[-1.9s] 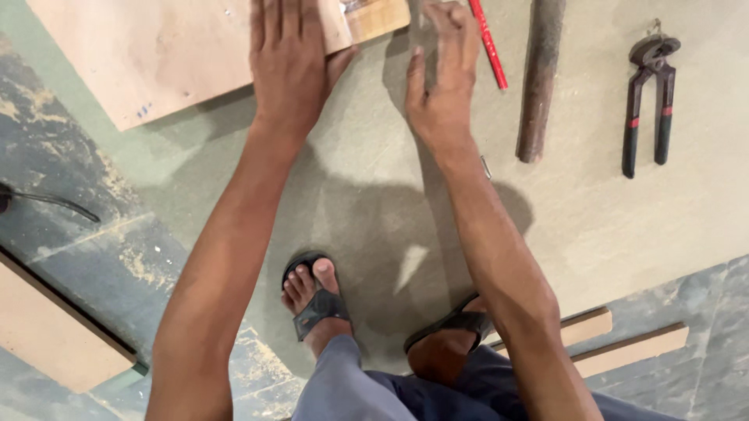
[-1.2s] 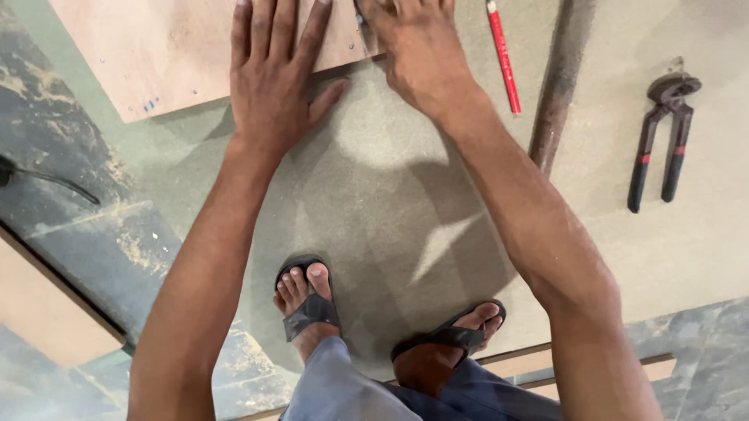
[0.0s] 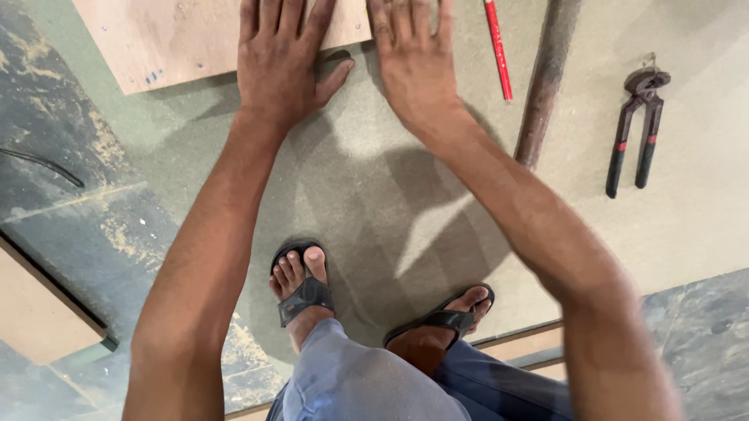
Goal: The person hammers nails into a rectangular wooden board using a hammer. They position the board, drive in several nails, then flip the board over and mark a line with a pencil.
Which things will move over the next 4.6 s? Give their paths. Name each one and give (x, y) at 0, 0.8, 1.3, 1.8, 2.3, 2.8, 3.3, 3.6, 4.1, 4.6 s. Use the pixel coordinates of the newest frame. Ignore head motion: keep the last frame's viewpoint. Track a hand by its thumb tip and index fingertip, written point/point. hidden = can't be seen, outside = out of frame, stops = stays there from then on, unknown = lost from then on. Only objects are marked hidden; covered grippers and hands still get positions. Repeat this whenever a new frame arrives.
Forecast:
rectangular plywood board: (205, 35) (212, 39) (208, 32) (208, 32) (209, 16) (215, 21) (218, 25) (218, 27) (213, 12) (219, 16)
right hand: (398, 61)/outside (420, 68)/(375, 7) (419, 55)/outside (413, 24)/outside (439, 65)/(377, 43) (433, 73)/(387, 39) (442, 57)/(401, 9) (426, 58)/outside (430, 70)/(390, 19) (430, 86)/(388, 34)

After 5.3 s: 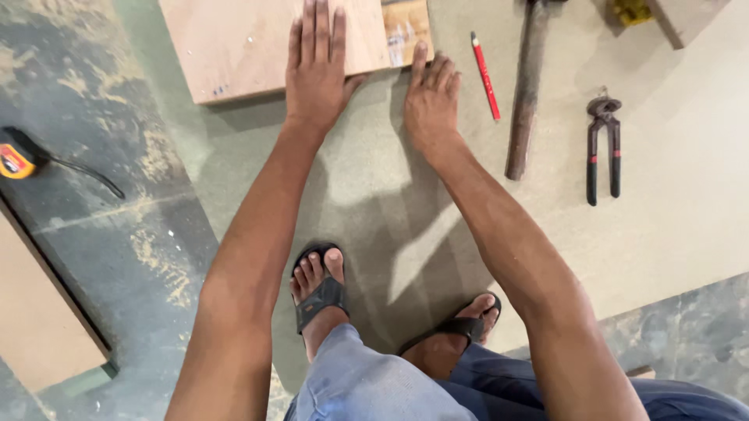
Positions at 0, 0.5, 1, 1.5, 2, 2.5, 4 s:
rectangular plywood board: (272, 44) (269, 35) (255, 26) (255, 26) (255, 26) (255, 26) (262, 40)
left hand: (365, 77)/(332, 10) (225, 116)/(204, 71) (203, 142)/(201, 84) (227, 118)/(228, 118) (196, 102)/(235, 125) (235, 128)/(247, 65) (195, 9)/(196, 26)
right hand: (419, 95)/(428, 46) (424, 110)/(429, 58) (317, 105)/(364, 79) (314, 135)/(291, 108) (288, 142)/(264, 136) (288, 183)/(254, 149) (293, 27)/outside

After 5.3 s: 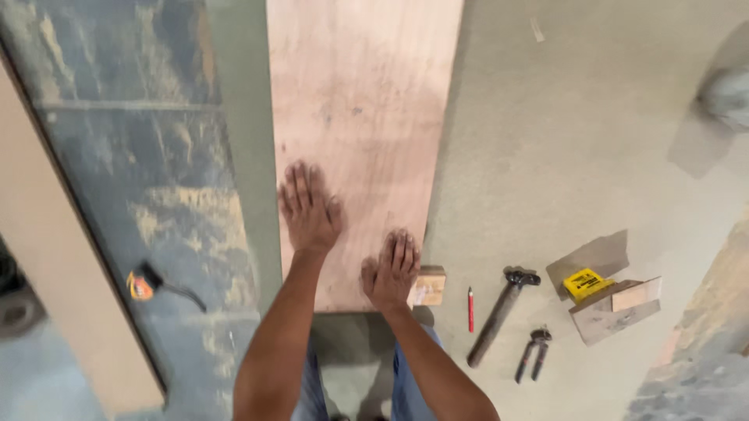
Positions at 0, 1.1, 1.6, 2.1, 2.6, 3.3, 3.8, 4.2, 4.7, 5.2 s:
rectangular plywood board: (360, 146) outside outside outside (353, 396) (365, 220) (476, 60) (457, 175) (431, 131) (431, 83)
short wooden strip with glue marks: (428, 287) hidden hidden hidden outside outside hidden hidden hidden hidden
left hand: (330, 201)/(307, 171) outside outside outside (404, 380)/(409, 372) (319, 289)/(338, 253) (377, 178)/(381, 159) (371, 280)/(377, 259) (319, 161)/(343, 157) (318, 99)/(339, 98)
right hand: (366, 262)/(394, 235) (721, 393)/outside (621, 417)/outside outside outside (570, 289)/(581, 292) (555, 109)/(551, 124) (536, 227)/(535, 212) (453, 176)/(463, 152) (407, 127)/(440, 99)

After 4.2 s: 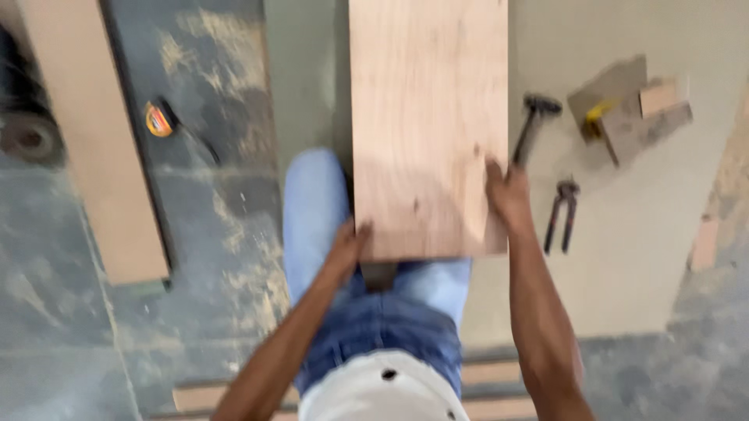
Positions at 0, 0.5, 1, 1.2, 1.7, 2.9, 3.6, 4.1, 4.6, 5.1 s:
rectangular plywood board: (429, 126) (410, 102) (410, 77) (399, 84) (392, 102) (385, 119) (383, 128) (387, 109) (390, 92) (378, 133)
short wooden strip: hidden hidden hidden (388, 148) (376, 151) (312, 119) (309, 118) (310, 124) (312, 128) (305, 131)
left hand: (369, 222)/(375, 215) (335, 118)/(351, 123) (337, 82)/(349, 87) (332, 78)/(344, 83) (325, 103)/(330, 113) (336, 152)/(333, 128) (331, 153)/(330, 127) (336, 157)/(332, 134) (337, 161)/(333, 136) (325, 166)/(321, 141)
right hand: (489, 155)/(492, 158) (435, 164)/(440, 143) (399, 135)/(423, 119) (378, 152)/(429, 142) (392, 155)/(407, 134) (431, 154)/(436, 136) (431, 159)/(434, 139) (436, 160)/(441, 137) (440, 161)/(443, 141) (425, 164)/(431, 146)

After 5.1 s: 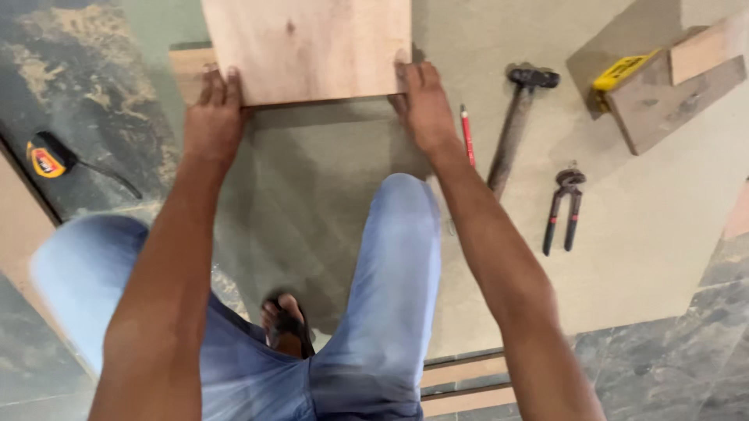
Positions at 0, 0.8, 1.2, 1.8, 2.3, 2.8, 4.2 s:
rectangular plywood board: (314, 49) (308, 64) (315, 71) (318, 45) (305, 15) (316, 47) (323, 69)
short wooden strip: (192, 70) (188, 63) (182, 69) (189, 51) (186, 54) (192, 59) (194, 65)
left hand: (248, 111)/(229, 73) (246, 99)/(226, 61) (249, 92)/(226, 55) (250, 86)/(227, 51) (248, 94)/(223, 55) (253, 94)/(228, 58) (252, 91)/(232, 55)
right hand: (393, 96)/(400, 66) (383, 105)/(388, 66) (395, 96)/(392, 67) (397, 88)/(405, 58) (390, 95)/(399, 28) (395, 92)/(397, 24) (407, 91)/(413, 67)

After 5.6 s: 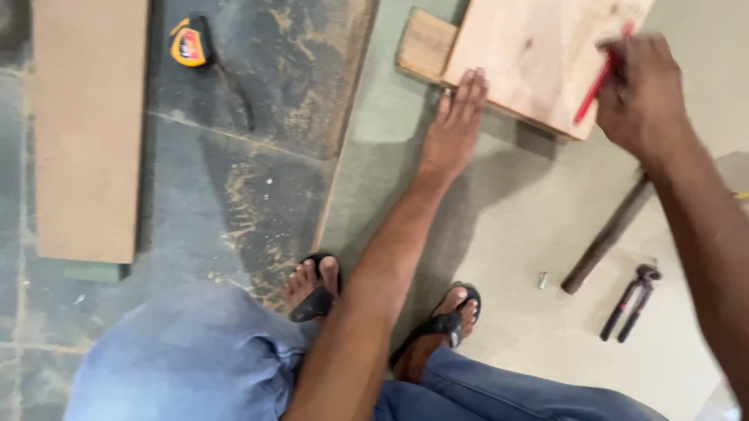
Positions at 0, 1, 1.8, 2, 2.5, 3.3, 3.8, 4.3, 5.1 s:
rectangular plywood board: (544, 56) (535, 51) (529, 52) (530, 50) (524, 57) (525, 58) (522, 57) (494, 48) (492, 35)
short wooden strip: (426, 47) (426, 47) (426, 47) (426, 47) (426, 47) (426, 47) (426, 47) outside (397, 75)
red pencil: (602, 75) (444, 49) (418, 78) (430, 74) (438, 49) (440, 44) (632, 63) (607, 136) (607, 135)
left hand: (465, 122)/(479, 81) (476, 108)/(464, 64) (463, 124)/(444, 80) (462, 116)/(441, 73) (462, 110)/(443, 70) (460, 111)/(445, 67) (451, 117)/(473, 70) (416, 65)/outside (353, 92)/(363, 15)
right hand: (612, 86)/(607, 54) (427, 80)/(445, 52) (409, 108)/(422, 80) (417, 101)/(433, 73) (421, 79)/(436, 52) (429, 78)/(442, 49) (618, 67)/(613, 46) (574, 156)/(592, 147) (574, 37)/(571, 31)

